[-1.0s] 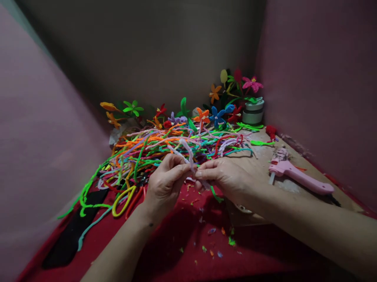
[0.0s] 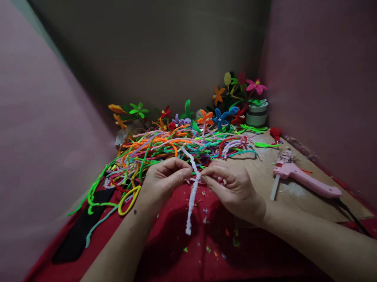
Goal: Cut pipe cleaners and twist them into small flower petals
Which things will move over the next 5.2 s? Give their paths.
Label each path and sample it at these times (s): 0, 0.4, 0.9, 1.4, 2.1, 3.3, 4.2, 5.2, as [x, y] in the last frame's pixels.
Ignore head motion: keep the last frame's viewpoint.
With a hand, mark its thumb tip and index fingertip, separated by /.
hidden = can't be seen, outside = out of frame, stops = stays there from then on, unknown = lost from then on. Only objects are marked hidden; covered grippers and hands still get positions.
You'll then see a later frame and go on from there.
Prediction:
lavender pipe cleaner: [197, 178] [198, 178] [196, 175] [200, 176] [201, 183] [201, 180] [201, 186] [212, 170]
left hand: [194, 174]/[193, 176] [196, 182]/[197, 186] [193, 171]/[192, 178] [197, 177]/[198, 180] [196, 178]/[195, 185] [197, 172]/[197, 177] [199, 174]/[197, 182] [213, 184]/[210, 184]
right hand: [206, 177]/[200, 183] [204, 184]/[200, 192] [199, 178]/[202, 187] [201, 178]/[201, 187] [200, 186]/[208, 197] [199, 185]/[205, 197] [198, 190]/[204, 203] [207, 168]/[210, 172]

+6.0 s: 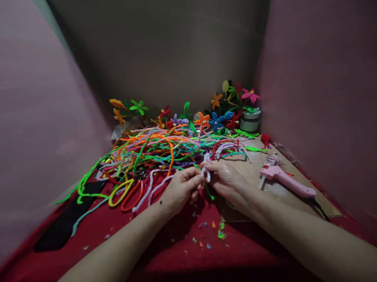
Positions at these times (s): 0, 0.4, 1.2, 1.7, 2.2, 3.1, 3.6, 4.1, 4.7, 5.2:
lavender pipe cleaner: [207, 168] [212, 167] [205, 167] [204, 166] [201, 170] [197, 174] [198, 173] [198, 173] [199, 172] [195, 169]
left hand: [206, 176]/[203, 183] [209, 185]/[208, 188] [208, 195]/[215, 191] [205, 183]/[213, 175] [196, 174]/[198, 172] [193, 182]/[194, 186] [193, 186]/[197, 189] [190, 185]/[195, 187] [197, 189]/[204, 186] [197, 185]/[207, 172]
right hand: [202, 166]/[206, 165] [208, 162]/[211, 160] [202, 171]/[205, 169] [204, 173]/[203, 170] [199, 174]/[198, 174] [199, 183]/[200, 187] [198, 183]/[199, 187] [201, 184]/[200, 186] [200, 181]/[200, 182] [196, 181]/[200, 185]

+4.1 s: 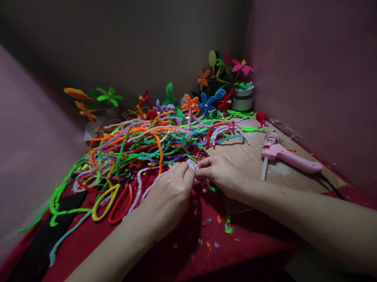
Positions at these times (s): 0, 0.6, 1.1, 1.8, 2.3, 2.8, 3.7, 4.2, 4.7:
left hand: [186, 182]/[192, 183] [195, 186]/[202, 180] [194, 181]/[204, 164] [192, 177]/[192, 156] [197, 176]/[191, 153] [199, 186]/[198, 171] [196, 172]/[192, 177] [198, 173]/[193, 175] [200, 175]/[200, 170]
right hand: [199, 178]/[197, 182] [197, 175]/[197, 177] [193, 177]/[197, 181] [196, 178]/[202, 178] [192, 168]/[195, 169] [191, 176]/[193, 177] [192, 177]/[197, 174] [194, 159]/[196, 169] [196, 154]/[199, 165]

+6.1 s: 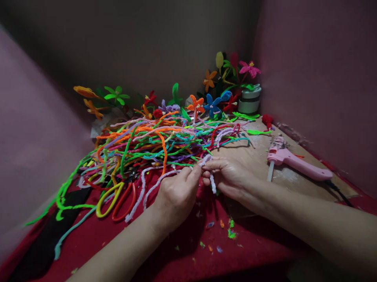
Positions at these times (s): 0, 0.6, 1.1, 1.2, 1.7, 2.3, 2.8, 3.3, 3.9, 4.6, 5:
lavender pipe cleaner: [205, 163] [204, 161] [203, 163] [203, 163] [203, 164] [202, 160] [201, 162] [192, 155] [194, 155] [196, 160] [195, 160]
left hand: [196, 180]/[203, 166] [200, 165]/[200, 174] [201, 165]/[204, 172] [201, 164]/[203, 172] [203, 168]/[204, 177] [197, 164]/[201, 173] [197, 165]/[201, 173] [190, 159]/[193, 165] [196, 167]/[194, 170] stops
right hand: [203, 169]/[204, 166] [201, 167]/[203, 168] [202, 154]/[204, 162] [201, 154]/[204, 162] [201, 154]/[199, 160] [199, 158]/[197, 154] [199, 160]/[196, 153] [193, 166]/[197, 172] [200, 159]/[201, 162] [195, 164]/[198, 171] [196, 162]/[196, 168]

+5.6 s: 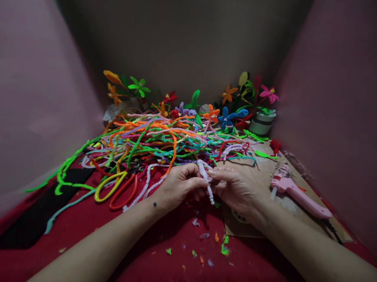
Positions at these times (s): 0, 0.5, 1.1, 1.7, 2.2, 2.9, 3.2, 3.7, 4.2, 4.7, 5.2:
left hand: [209, 182]/[206, 184] [209, 189]/[208, 191] [210, 186]/[209, 189] [213, 196]/[210, 199] [210, 194]/[209, 195] [201, 175]/[200, 176] [202, 171]/[197, 179] [206, 177]/[199, 183] [201, 175]/[196, 184] [204, 173]/[203, 179] [199, 173]/[201, 178]
right hand: [210, 173]/[210, 179] [206, 178]/[207, 175] [202, 187]/[207, 183] [198, 193]/[200, 189] [198, 187]/[200, 187] [200, 182]/[203, 188] [201, 178]/[201, 191] [205, 181]/[201, 192] [204, 181]/[205, 186] [201, 176]/[205, 179] [201, 176]/[202, 182]

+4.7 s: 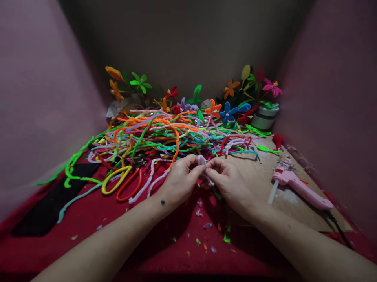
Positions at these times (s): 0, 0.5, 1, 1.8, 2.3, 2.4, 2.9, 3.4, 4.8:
lavender pipe cleaner: [202, 164] [201, 163] [202, 164] [204, 163] [204, 162] [204, 162] [204, 166] [203, 173] [218, 155]
left hand: [206, 166]/[205, 171] [201, 166]/[203, 171] [205, 165]/[204, 172] [206, 165]/[202, 175] [207, 165]/[205, 173] [209, 165]/[207, 170] [209, 167]/[205, 173] [208, 171]/[203, 178] [216, 170]/[211, 173]
right hand: [204, 169]/[208, 172] [204, 169]/[205, 174] [205, 173]/[203, 180] [205, 173]/[205, 181] [206, 172]/[207, 182] [203, 172]/[206, 180] [200, 176]/[208, 188] [199, 183]/[198, 188] [214, 159]/[214, 166]

